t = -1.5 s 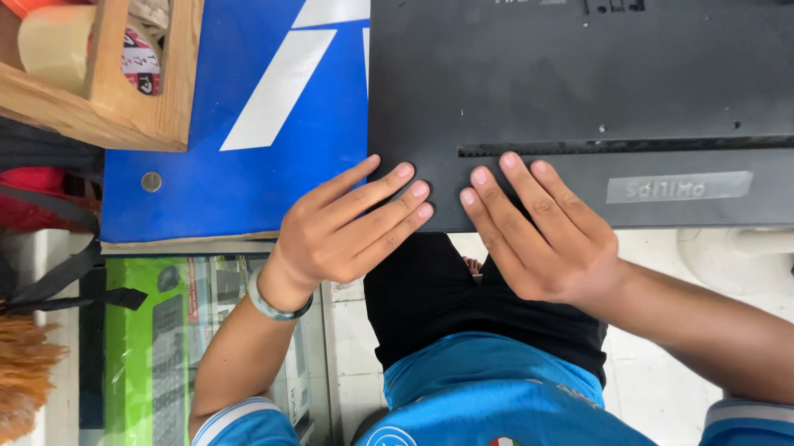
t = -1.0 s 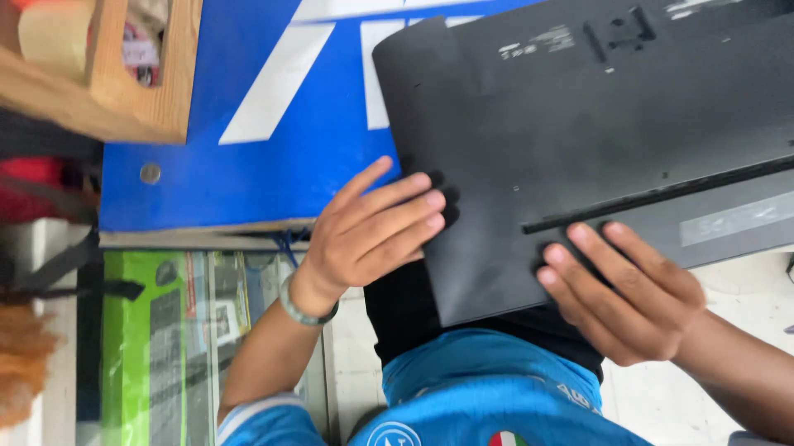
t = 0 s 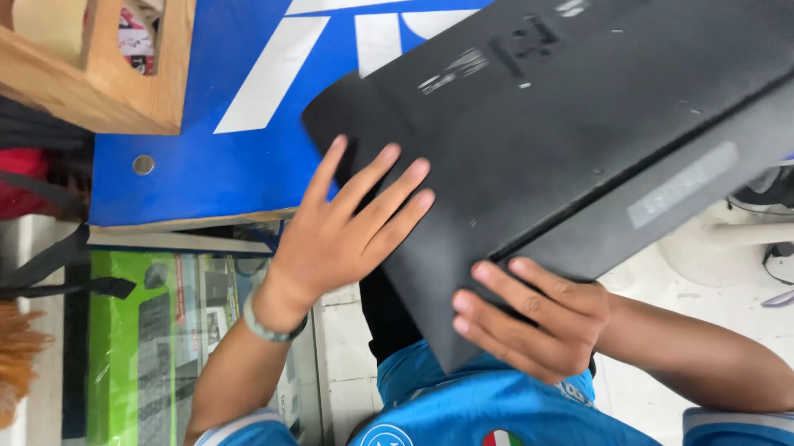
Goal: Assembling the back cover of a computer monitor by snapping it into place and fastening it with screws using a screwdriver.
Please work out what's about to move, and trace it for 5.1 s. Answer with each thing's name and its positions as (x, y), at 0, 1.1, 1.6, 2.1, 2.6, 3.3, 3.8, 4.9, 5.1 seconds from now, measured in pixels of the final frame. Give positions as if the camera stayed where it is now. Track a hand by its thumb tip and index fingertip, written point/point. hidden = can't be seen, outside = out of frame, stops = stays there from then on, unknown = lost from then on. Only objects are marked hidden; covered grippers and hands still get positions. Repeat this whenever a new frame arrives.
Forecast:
black Philips monitor: (571, 118) (666, 124) (655, 131) (658, 138) (645, 127) (678, 88) (667, 63) outside (759, 99)
left hand: (410, 208)/(434, 194) (659, 284)/(670, 266) (511, 254)/(526, 259) (525, 270)/(533, 262) (487, 260)/(495, 261) (467, 312)/(512, 255) (446, 299)/(510, 243) (585, 142)/(605, 119) (539, 179)/(563, 144)
right hand: (474, 319)/(456, 314) (666, 333)/(659, 299) (673, 311)/(661, 291) (552, 271)/(540, 246) (565, 257)/(548, 246) (574, 279)/(568, 255) (573, 278)/(574, 253) (764, 289)/(758, 258) (737, 326)/(725, 290)

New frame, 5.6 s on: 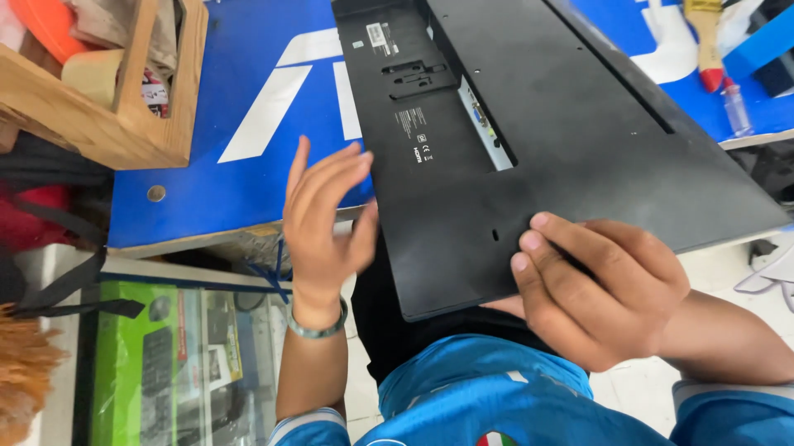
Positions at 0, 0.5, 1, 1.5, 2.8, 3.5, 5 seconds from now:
black Philips monitor: (521, 97) (514, 116) (504, 121) (497, 107) (494, 132) (420, 101) (403, 93)
left hand: (383, 208)/(376, 181) (456, 345)/(435, 308) (431, 266)/(434, 275) (486, 312)/(479, 272) (428, 32)/(401, 6) (302, 128)/(240, 116) outside
right hand: (488, 296)/(523, 268) (476, 302)/(495, 276) (487, 311)/(482, 290) (604, 324)/(583, 331) (646, 254)/(656, 220) outside/(593, 56) (744, 132)/(737, 137)

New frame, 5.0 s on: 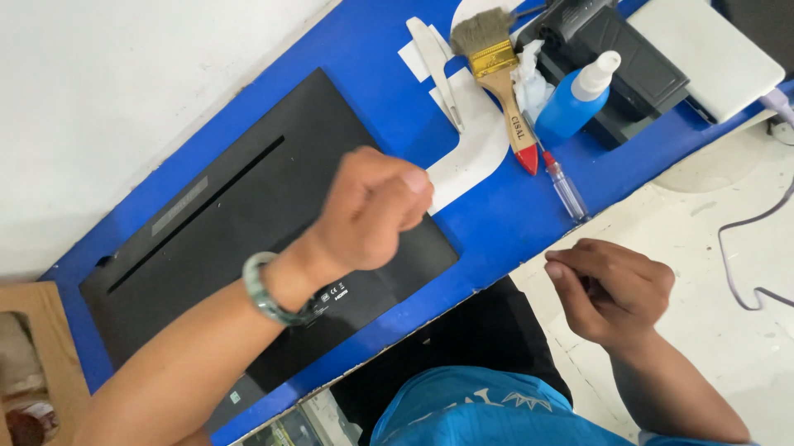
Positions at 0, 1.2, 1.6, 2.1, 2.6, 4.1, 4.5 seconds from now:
screwdriver with clear and red handle: (551, 164) (551, 164) (556, 185) (757, 174) (561, 172) (314, 329) (324, 322)
blue spray bottle: (574, 102) (574, 102) (574, 102) (419, 14) (392, 47) (406, 64) (406, 64)
left hand: (421, 178)/(378, 220) (421, 281)/(439, 222) (590, 147)/(571, 36) (458, 22)/outside (423, 71)/outside (216, 389)/(192, 354) (233, 395)/(202, 359)
right hand: (550, 259)/(551, 257) (500, 248)/(511, 225) (550, 195)/(567, 176) (754, 191)/(732, 181) (594, 130)/(580, 115) (291, 289)/(287, 302) (292, 285)/(294, 295)

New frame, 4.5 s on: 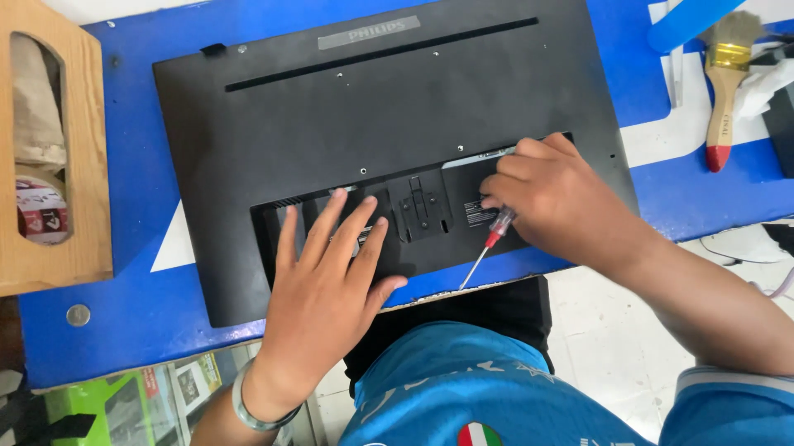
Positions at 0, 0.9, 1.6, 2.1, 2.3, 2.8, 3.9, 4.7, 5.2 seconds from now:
screwdriver with clear and red handle: (494, 237) (581, 192) (575, 222) (497, 266) (488, 269) (486, 272) (476, 276) (468, 204) (458, 209)
small black screw: hidden hidden (435, 221) (417, 258) (413, 258) (414, 260) (406, 267) (423, 208) (431, 211)
left hand: (404, 274)/(382, 222) (469, 205)/(478, 194) (436, 234)/(440, 227) (409, 263)/(421, 248) (406, 263)/(418, 249) (408, 266)/(418, 255) (399, 269)/(411, 259) (410, 255)/(402, 250) (410, 251)/(398, 244)
right hand: (493, 185)/(498, 194) (558, 170)/(575, 168) (588, 234)/(596, 212) (521, 274)/(520, 253) (512, 278)/(511, 257) (507, 280)/(505, 264) (495, 282)/(493, 265) (495, 219)/(491, 201) (481, 223)/(480, 202)

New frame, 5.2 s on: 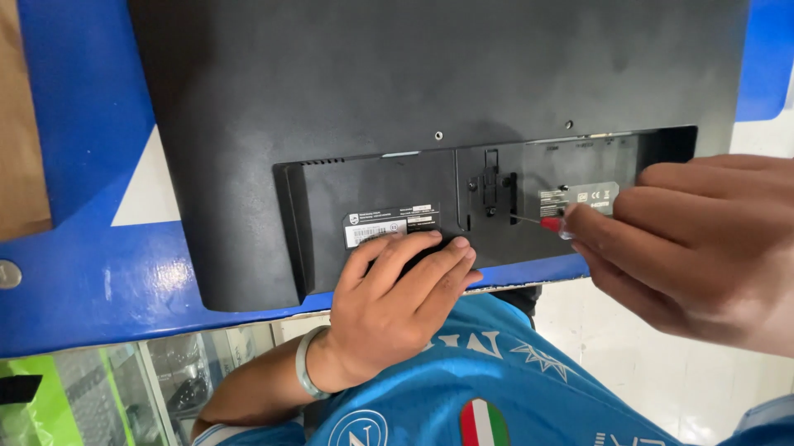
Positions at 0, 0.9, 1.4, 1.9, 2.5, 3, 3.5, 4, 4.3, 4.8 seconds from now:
screwdriver with clear and red handle: (552, 224) (522, 221) (507, 234) (515, 235) (519, 238) (521, 235) (521, 225) (509, 235) (516, 236) (508, 228)
small black screw: (511, 217) (490, 213) hidden hidden hidden hidden hidden hidden hidden hidden
left hand: (483, 268)/(467, 255) (481, 272)/(468, 257) (511, 253)/(510, 242) (521, 235)/(516, 241) (508, 246)/(530, 243) (493, 234)/(514, 240) (498, 229)/(534, 222) (467, 233)/(506, 239) (511, 248)/(536, 238) (493, 237)/(522, 244)
right hand: (580, 249)/(584, 222) (534, 238)/(611, 257) (573, 247)/(604, 274) (595, 248)/(540, 237) (589, 242)/(578, 233) (543, 242)/(590, 239) (535, 242)/(590, 233) (555, 237)/(567, 225) (556, 267)/(517, 226) (576, 234)/(543, 208)

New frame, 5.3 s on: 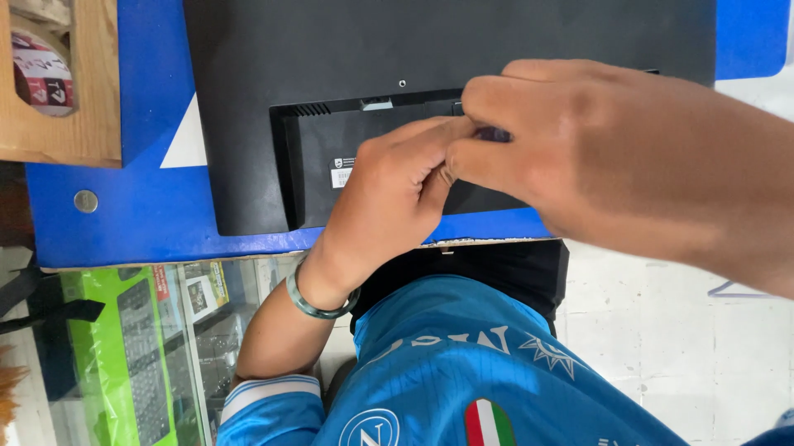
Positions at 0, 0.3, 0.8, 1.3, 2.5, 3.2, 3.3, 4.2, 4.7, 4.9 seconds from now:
screwdriver with clear and red handle: (484, 136) (467, 149) (493, 146) (479, 138) (473, 158) (479, 155) (473, 156) (491, 151) (488, 138) (491, 134)
left hand: (451, 150)/(484, 136) (470, 150)/(485, 143) (448, 163)/(500, 137) (428, 172)/(482, 152) (498, 168)/(496, 143) (492, 177)/(490, 139) (488, 164)/(489, 148) (484, 157)/(497, 139) (477, 155)/(484, 130) (472, 152)/(477, 154)
right hand: (510, 184)/(464, 153) (493, 186)/(512, 139) (520, 193)/(464, 160) (522, 180)/(478, 149) (490, 186)/(531, 155) (500, 185)/(518, 140) (519, 175)/(466, 115) (502, 152)/(487, 126) (478, 187)/(483, 96) (492, 153)/(489, 97)

